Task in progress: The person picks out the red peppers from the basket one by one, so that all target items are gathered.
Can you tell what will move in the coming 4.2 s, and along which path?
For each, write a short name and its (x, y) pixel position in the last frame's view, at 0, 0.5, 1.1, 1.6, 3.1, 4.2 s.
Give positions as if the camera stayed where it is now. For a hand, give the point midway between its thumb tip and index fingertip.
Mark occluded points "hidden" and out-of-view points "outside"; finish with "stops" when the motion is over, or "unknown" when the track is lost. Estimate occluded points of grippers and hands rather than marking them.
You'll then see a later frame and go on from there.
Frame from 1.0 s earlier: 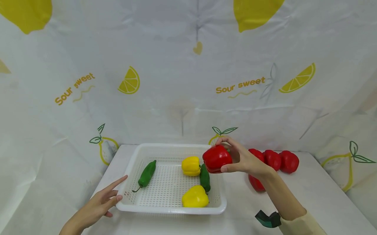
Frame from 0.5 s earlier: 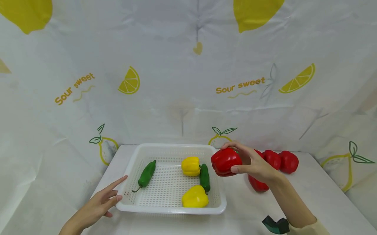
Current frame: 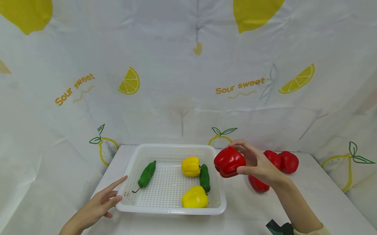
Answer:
red bell pepper: (229, 162) (235, 160) (245, 161) (251, 164) (282, 170) (283, 181)
right hand: (237, 160) (242, 157) (245, 159) (251, 164) (283, 168) (283, 180)

